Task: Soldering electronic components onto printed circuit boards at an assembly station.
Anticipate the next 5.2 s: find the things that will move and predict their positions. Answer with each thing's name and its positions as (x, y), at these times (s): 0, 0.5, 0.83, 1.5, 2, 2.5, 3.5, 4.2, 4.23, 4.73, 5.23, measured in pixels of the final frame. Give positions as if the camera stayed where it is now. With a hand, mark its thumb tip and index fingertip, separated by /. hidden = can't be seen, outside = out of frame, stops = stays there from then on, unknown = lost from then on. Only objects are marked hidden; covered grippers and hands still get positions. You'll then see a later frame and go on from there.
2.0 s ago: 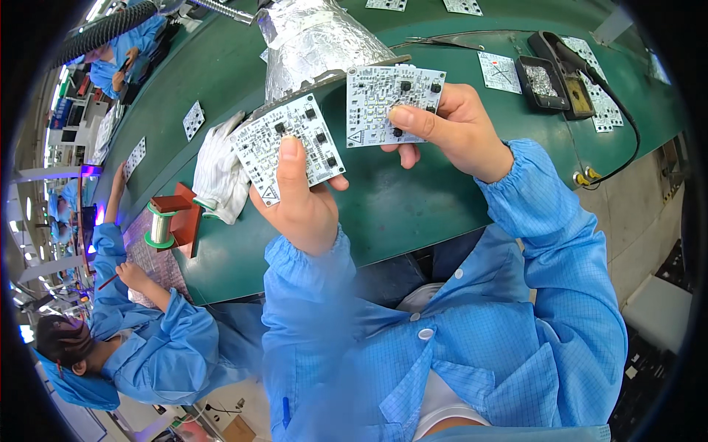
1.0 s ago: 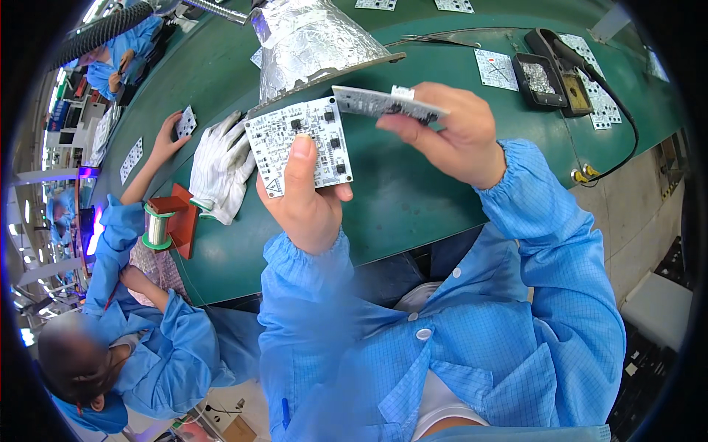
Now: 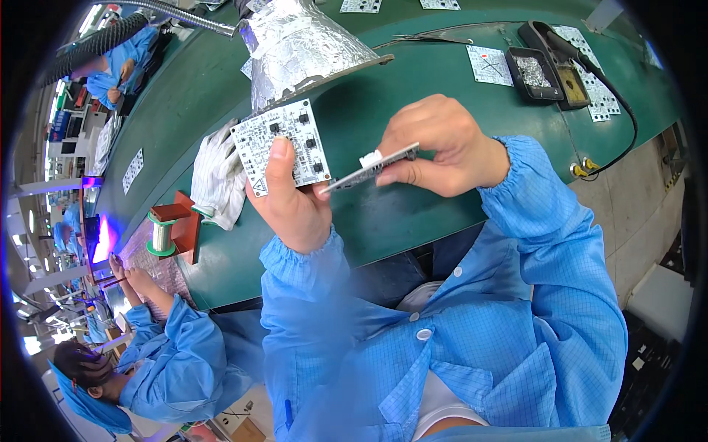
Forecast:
small white circuit board: (281, 147) (296, 149) (285, 149) (285, 161) (284, 159) (290, 158) (295, 144) (286, 146) stops
small white circuit board: (371, 169) (383, 100) (373, 206) (386, 147) (389, 115) (386, 113) (392, 126) (366, 130) (362, 128) (380, 103) (374, 113)
left hand: (277, 144)/(286, 131) (291, 144)/(299, 130) (283, 148)/(295, 133) (290, 155)/(274, 136) (285, 150)/(273, 132) (292, 150)/(288, 132) (291, 139)/(297, 127) (282, 142)/(292, 129) stops
right hand: (387, 179)/(388, 166) (392, 123)/(390, 102) (394, 197)/(382, 186) (397, 158)/(381, 142) (399, 124)/(384, 111) (395, 112)/(382, 111) (392, 140)/(398, 124) (379, 141)/(381, 131) (378, 141)/(378, 130) (388, 113)/(373, 107) (381, 128)/(374, 116)

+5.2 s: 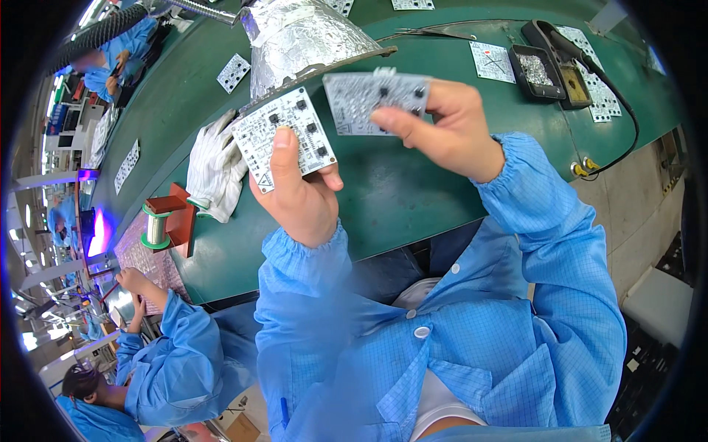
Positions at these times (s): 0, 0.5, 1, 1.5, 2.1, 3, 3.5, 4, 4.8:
small white circuit board: (284, 138) (294, 135) (292, 136) (281, 135) (294, 133) (314, 137) (260, 139) (195, 103) (195, 103)
small white circuit board: (376, 104) (386, 93) (387, 95) (364, 128) (384, 100) (401, 84) (442, 61) (380, 127) (256, 144)
left hand: (279, 135)/(291, 121) (292, 129)/(301, 117) (291, 130)/(300, 117) (280, 131)/(294, 120) (290, 129)/(302, 120) (313, 132)/(331, 124) (242, 136)/(252, 124) (150, 112)/(146, 127) (233, 161)/(240, 162)
right hand: (383, 119)/(375, 107) (390, 107)/(373, 96) (390, 111)/(376, 95) (380, 135)/(380, 120) (389, 116)/(378, 105) (422, 111)/(415, 81) (446, 79)/(441, 55) (393, 138)/(398, 125) (368, 136)/(371, 144)

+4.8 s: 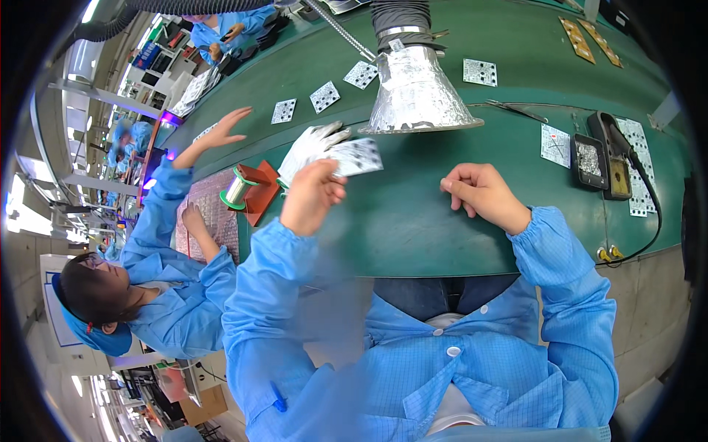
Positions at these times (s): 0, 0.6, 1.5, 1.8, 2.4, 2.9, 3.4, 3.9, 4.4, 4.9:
small white circuit board: (354, 157) (310, 127) (267, 127) (257, 128) stops
long three-section circuit board panel: (576, 40) (576, 40) (576, 40) (576, 40) (576, 40) (565, 29) (571, 19) (591, 177) (448, 207) (448, 207)
left hand: (333, 164)/(338, 166) (292, 137)/(300, 139) (265, 130)/(254, 124) (243, 96)/(234, 94) (498, 245)/(504, 235) (492, 225)/(494, 211) (493, 224)/(494, 211) (498, 287)/(509, 281) (495, 293)/(509, 287) (301, 160)/(285, 156)
right hand: (445, 182)/(445, 189) (442, 182)/(454, 201) (431, 188)/(441, 200) (429, 187)/(437, 201) unknown

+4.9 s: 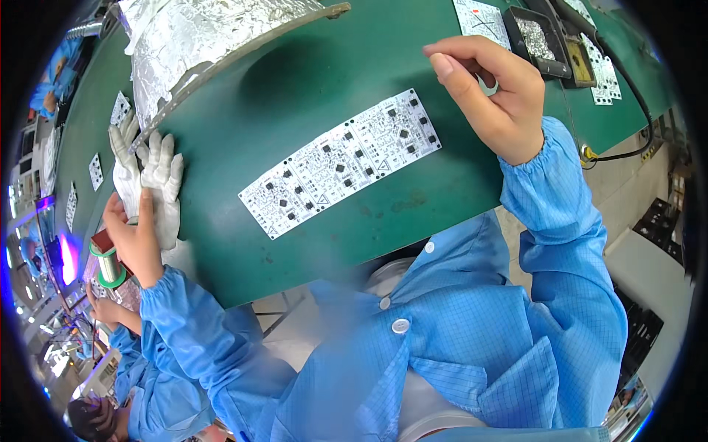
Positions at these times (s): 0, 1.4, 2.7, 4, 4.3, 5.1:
pair of white work gloves: (149, 182) (454, 249) hidden hidden hidden hidden
strand of solder wire: hidden hidden hidden (233, 291) (235, 291) (244, 309)
left hand: (137, 191)/(123, 195) (450, 357)/(466, 307) (379, 296)/(375, 275) (255, 298)/(252, 293) (257, 288)/(254, 281) (289, 314)/(281, 313)
right hand: (443, 67)/(433, 51) (469, 282)/(467, 234) (546, 118)/(536, 110) (541, 123)/(536, 118) (545, 109)/(545, 104) (505, 186)/(506, 182)

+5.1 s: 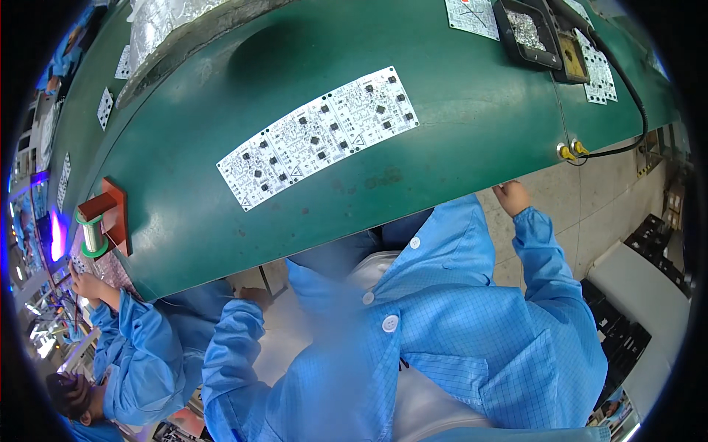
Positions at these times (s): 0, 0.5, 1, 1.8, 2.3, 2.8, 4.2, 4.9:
strand of solder wire: (227, 294) (238, 292) (237, 301) (219, 273) (217, 243) (219, 193) (201, 312) (198, 308)
black soldering iron: (573, 15) (573, 15) (573, 15) (573, 15) (573, 15) (573, 15) (615, 79) (446, 120)
left hand: (271, 302)/(263, 300) (269, 261)/(271, 259) (270, 274)/(276, 279) (212, 282)/(224, 279) (212, 255)/(228, 247) (258, 214)/(215, 224) (290, 189)/(282, 191) (312, 182)/(303, 182)
right hand: (496, 184)/(497, 181) (365, 232)/(358, 224) (331, 231)/(314, 223) (339, 249)/(328, 240) (544, 341)/(592, 319) unknown

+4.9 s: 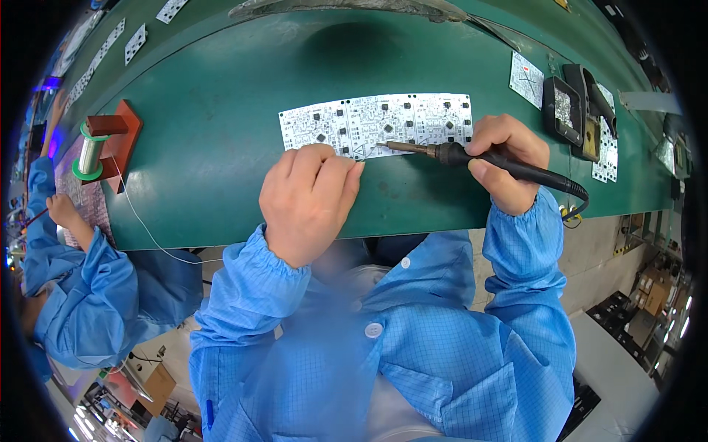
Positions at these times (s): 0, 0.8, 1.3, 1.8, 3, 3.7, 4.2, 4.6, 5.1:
long three-section circuit board panel: (376, 126) (376, 126) (376, 126) (376, 126) (376, 126) (376, 126) (376, 126) (374, 83) (369, 98)
strand of solder wire: (188, 261) (190, 262) (189, 261) (186, 278) (241, 161) (240, 159) (232, 125) (216, 75) (210, 71)
black soldering iron: (470, 156) (469, 156) (477, 154) (638, 174) (604, 105) stops
left hand: (350, 168)/(345, 165) (352, 167)/(347, 166) (343, 167)/(338, 166) (316, 159)/(310, 156) (247, 161)/(240, 182) (254, 163)/(238, 185) (266, 146)/(238, 148) (256, 95)/(236, 99) (216, 127)/(224, 106)
right hand: (477, 167)/(477, 151) (475, 167)/(473, 150) (488, 166)/(489, 145) (649, 180)/(646, 179) (498, 145)/(495, 141) (491, 147)/(492, 141) (486, 183)/(489, 176) (478, 86)/(479, 77) (483, 99)/(485, 80)

